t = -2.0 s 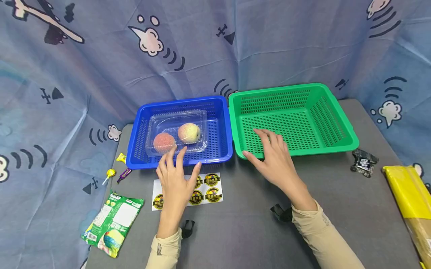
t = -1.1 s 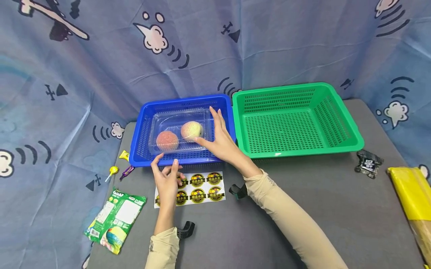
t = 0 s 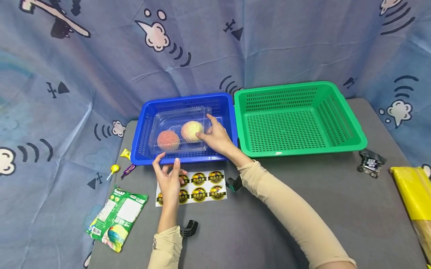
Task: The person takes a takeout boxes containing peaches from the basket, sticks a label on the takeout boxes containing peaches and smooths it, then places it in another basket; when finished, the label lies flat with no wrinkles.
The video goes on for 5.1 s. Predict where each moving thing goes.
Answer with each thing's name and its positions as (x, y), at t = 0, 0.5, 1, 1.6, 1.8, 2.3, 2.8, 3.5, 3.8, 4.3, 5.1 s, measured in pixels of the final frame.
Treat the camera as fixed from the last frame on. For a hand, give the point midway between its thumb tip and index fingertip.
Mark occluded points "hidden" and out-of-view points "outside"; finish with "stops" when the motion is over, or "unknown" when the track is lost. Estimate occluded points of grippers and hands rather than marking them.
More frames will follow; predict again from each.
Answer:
clear plastic box of peaches: (181, 130) (190, 124) (207, 118) (258, 135) (269, 143) (294, 166) (310, 191) (296, 193) stops
left hand: (179, 155) (180, 156) (180, 156) (180, 157) (180, 157) (180, 157) (180, 157) (180, 157) (180, 157) (169, 160) (176, 181)
right hand: (210, 123) (217, 116) (244, 112) (306, 133) (321, 143) (350, 166) (368, 192) (346, 191) (342, 190) (340, 189) (349, 180)

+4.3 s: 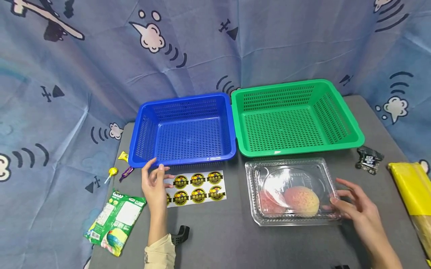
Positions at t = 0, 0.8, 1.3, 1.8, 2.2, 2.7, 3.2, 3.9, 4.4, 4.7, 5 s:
white sheet of stickers: (191, 189) (191, 189) (190, 189) (204, 192) (216, 192) (222, 196) (228, 199) (228, 198) (220, 192) (216, 189) (212, 187)
round yellow and black label: (181, 181) (181, 181) (180, 181) (194, 184) (210, 182) (228, 186) (237, 189) (237, 198) (266, 188) (285, 185) (287, 186)
left hand: (167, 162) (174, 182) (175, 183) (185, 186) (203, 186) (217, 187) (226, 187) (226, 185) (214, 182) (205, 179) (198, 178)
right hand: (339, 186) (347, 178) (328, 180) (312, 180) (295, 180) (269, 188) (255, 189) (255, 199) (282, 187) (299, 183) (301, 182)

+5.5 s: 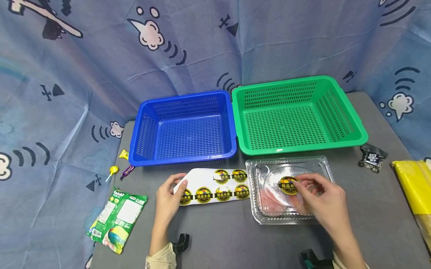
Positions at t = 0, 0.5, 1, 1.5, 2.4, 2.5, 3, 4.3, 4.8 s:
left hand: (194, 178) (193, 180) (192, 181) (192, 179) (263, 185) (268, 186) (270, 187) (270, 187) (265, 186)
right hand: (301, 181) (301, 180) (301, 181) (301, 180) (300, 177) (296, 177) (296, 175) (302, 174) (316, 174)

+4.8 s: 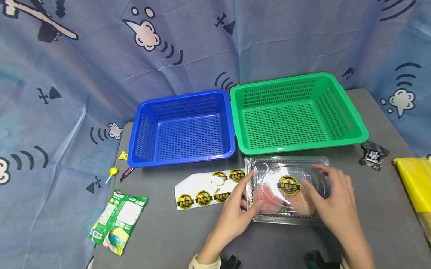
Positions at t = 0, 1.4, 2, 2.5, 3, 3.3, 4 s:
clear plastic box of peaches: (293, 190) (288, 171) (286, 128) (285, 109) (281, 112) (282, 114) (287, 115)
round yellow and black label: (288, 185) (275, 161) (278, 123) (280, 102) (280, 106) (282, 108) (285, 109)
left hand: (264, 186) (241, 162) (249, 129) (255, 110) (259, 110) (261, 111) (269, 114)
right hand: (316, 173) (338, 143) (341, 144) (335, 142) stops

